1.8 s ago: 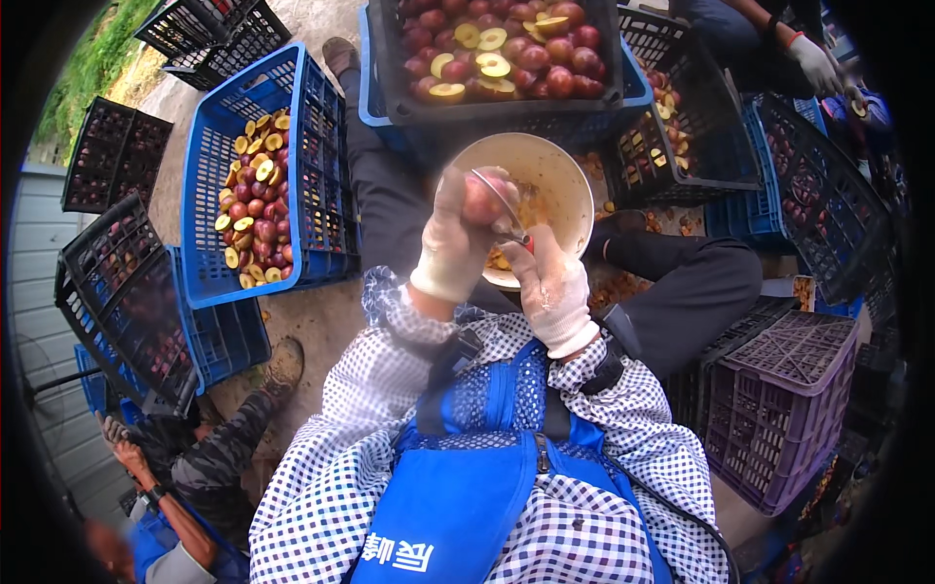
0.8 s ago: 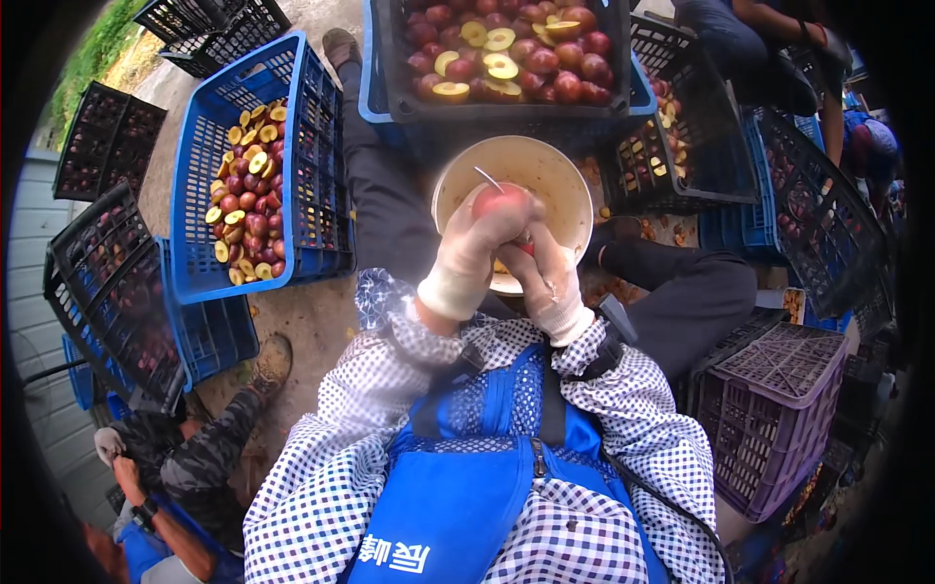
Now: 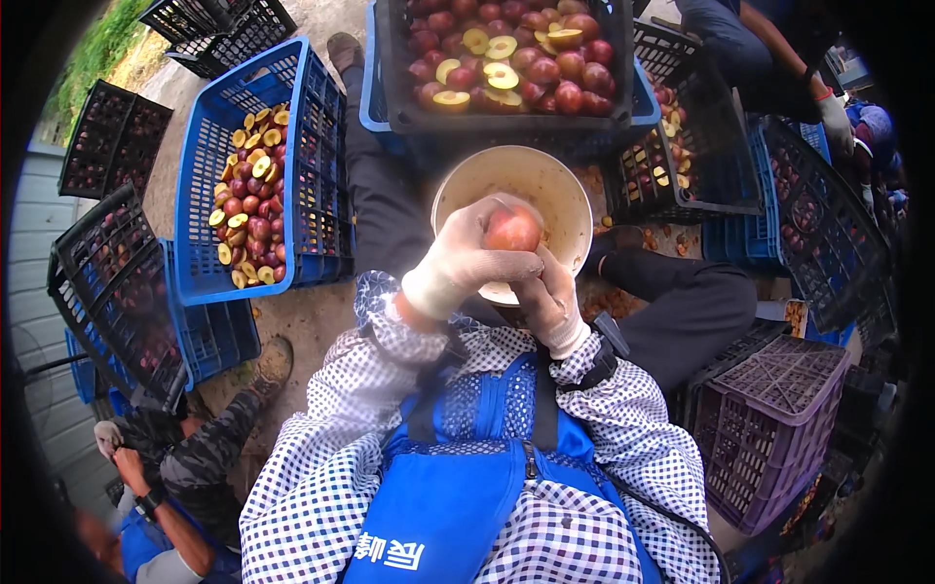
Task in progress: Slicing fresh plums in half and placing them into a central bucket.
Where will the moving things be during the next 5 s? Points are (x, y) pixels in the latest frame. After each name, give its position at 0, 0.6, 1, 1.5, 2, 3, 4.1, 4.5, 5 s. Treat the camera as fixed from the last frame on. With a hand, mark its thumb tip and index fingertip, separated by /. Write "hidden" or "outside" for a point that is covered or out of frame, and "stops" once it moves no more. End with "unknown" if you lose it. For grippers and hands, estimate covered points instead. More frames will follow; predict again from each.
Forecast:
curved knife with red handle: (538, 208) (554, 170) (561, 180) (560, 186) (558, 192) (704, 231) (657, 216) (650, 223) (628, 222)
red plum: (511, 232) (512, 218) (455, 216) (391, 216) (337, 217) hidden hidden hidden hidden
left hand: (533, 261)/(532, 216) (498, 209)/(529, 170) (532, 223)/(520, 173) (505, 197)/(541, 226) (327, 189)/(344, 178) (535, 157)/(530, 134) (388, 69)/(380, 35) (511, 28)/(508, 4) (471, 25)/(485, 40)
right hand: (505, 277)/(515, 236) (538, 184)/(522, 185) (532, 179)/(532, 178) (526, 195)/(535, 210) (523, 193)/(516, 190) (693, 218)/(669, 225) (649, 211)/(631, 225) (638, 215)/(624, 226) (631, 229)/(596, 233)

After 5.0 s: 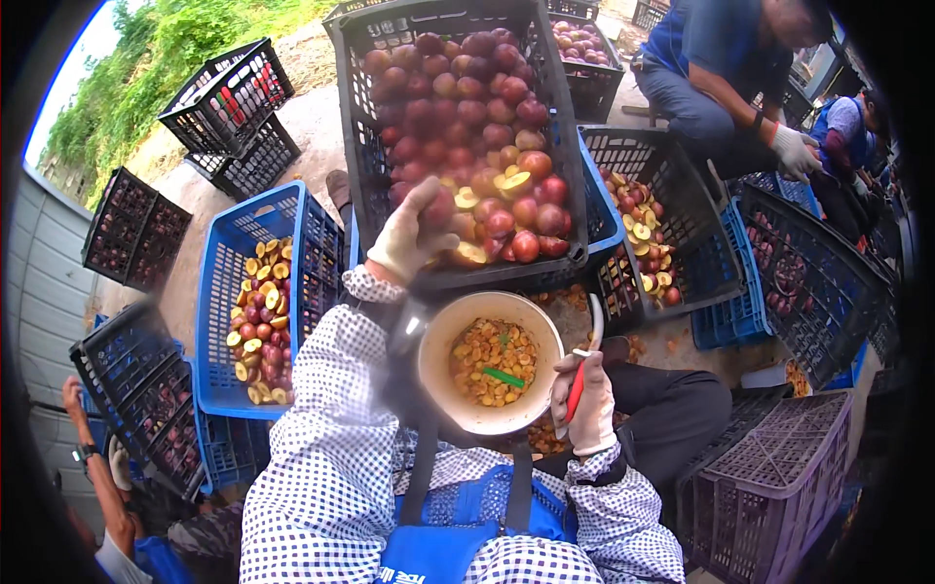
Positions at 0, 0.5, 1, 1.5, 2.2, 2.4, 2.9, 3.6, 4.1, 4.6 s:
curved knife with red handle: (586, 355) (503, 382) (492, 398) (484, 416) (473, 393) (516, 400) (478, 402) (475, 401) hidden hidden
dark red plum: (437, 209) (460, 365) (474, 398) (466, 416) (460, 399) (434, 369) (434, 374) (447, 383) (466, 383) (471, 378)
left hand: (430, 186)/(446, 196) (430, 327)/(485, 344) (463, 360)/(489, 384) (459, 381)/(475, 407) (451, 365)/(464, 386) (421, 338)/(452, 362) (391, 351)/(461, 354) (456, 396)/(472, 363) (484, 404)/(476, 367) (488, 407)/(492, 374)
right hand: (588, 361)/(558, 368) (492, 394)/(508, 395) (478, 405)/(500, 404) (477, 427)/(491, 419) (479, 411)/(486, 402) (493, 419)/(501, 410) (466, 413)/(482, 411) (461, 408)/(465, 395) (467, 414)/(461, 390) (472, 408)/(461, 380)

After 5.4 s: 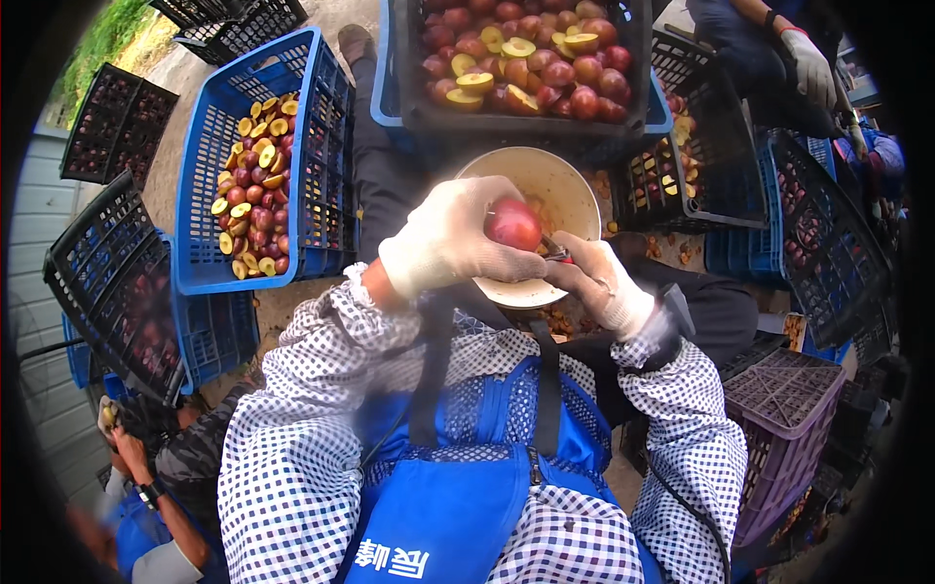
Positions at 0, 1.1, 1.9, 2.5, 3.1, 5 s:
curved knife with red handle: (554, 253) (569, 187) (544, 197) (572, 237) (566, 247) (557, 233)
dark red plum: (513, 228) hidden (507, 264) hidden hidden hidden
left hand: (533, 264)/(519, 216) (544, 215)/(538, 175) (509, 233)/(525, 229) (524, 78)/(491, 45) (468, 48)/(444, 37) (468, 199)/(515, 188)
right hand: (543, 313)/(533, 260) (544, 180)/(543, 198) (525, 202)/(532, 202) (556, 233)/(554, 243) (549, 245)/(547, 254) (516, 252)/(533, 229)

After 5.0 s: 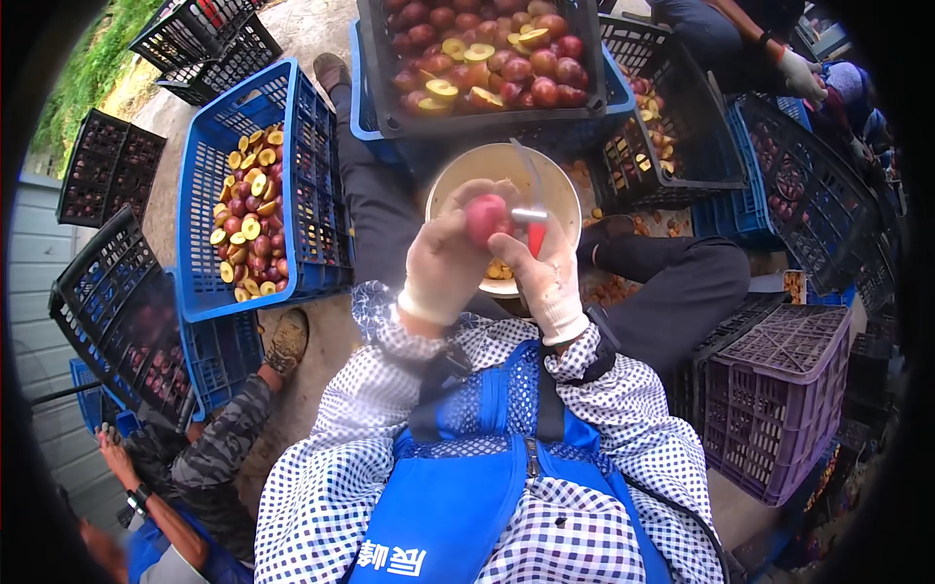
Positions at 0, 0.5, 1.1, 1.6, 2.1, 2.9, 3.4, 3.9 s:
curved knife with red handle: (533, 215) (514, 244) (508, 246) (517, 242) (532, 254) (534, 253) (524, 152) (504, 171)
red plum: (488, 219) (466, 213) (480, 218) (488, 222) (497, 229) (468, 243) (488, 195) (482, 225)
left hand: (445, 193)/(488, 179) (437, 209)/(476, 183) (466, 218)/(501, 199) (508, 258)/(492, 200) (516, 277)/(510, 198) (477, 276)/(472, 225) (491, 196)/(496, 150) (459, 178)/(501, 190)
right hand: (497, 238)/(511, 216) (509, 258)/(516, 260) (490, 259)/(495, 242) (484, 268)/(488, 232) (514, 272)/(502, 239) (548, 299)/(535, 270) (496, 164)/(493, 164) (478, 170)/(496, 179)

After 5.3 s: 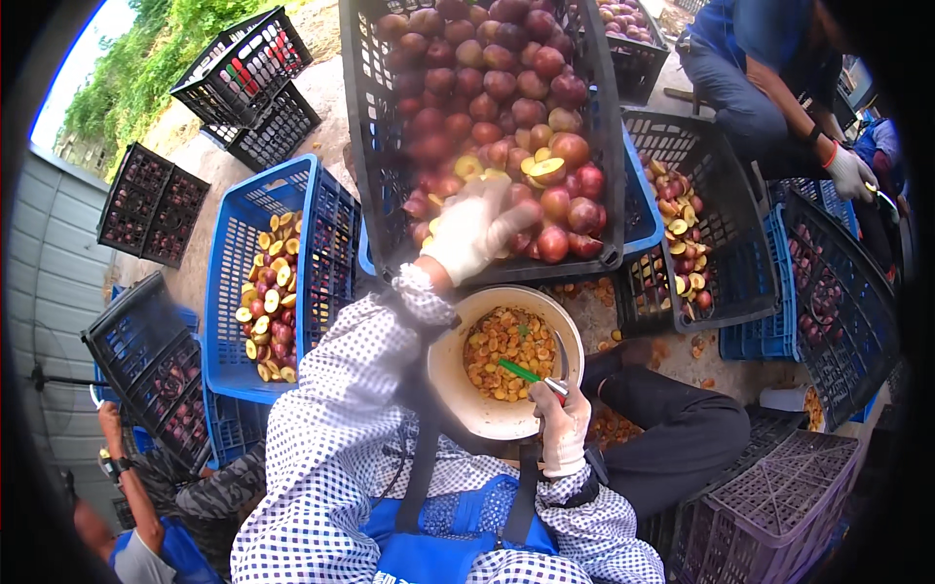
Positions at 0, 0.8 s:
left hand: (526, 211)/(501, 171) (416, 164)/(458, 149)
right hand: (538, 387)/(537, 392) (556, 377)/(539, 368)

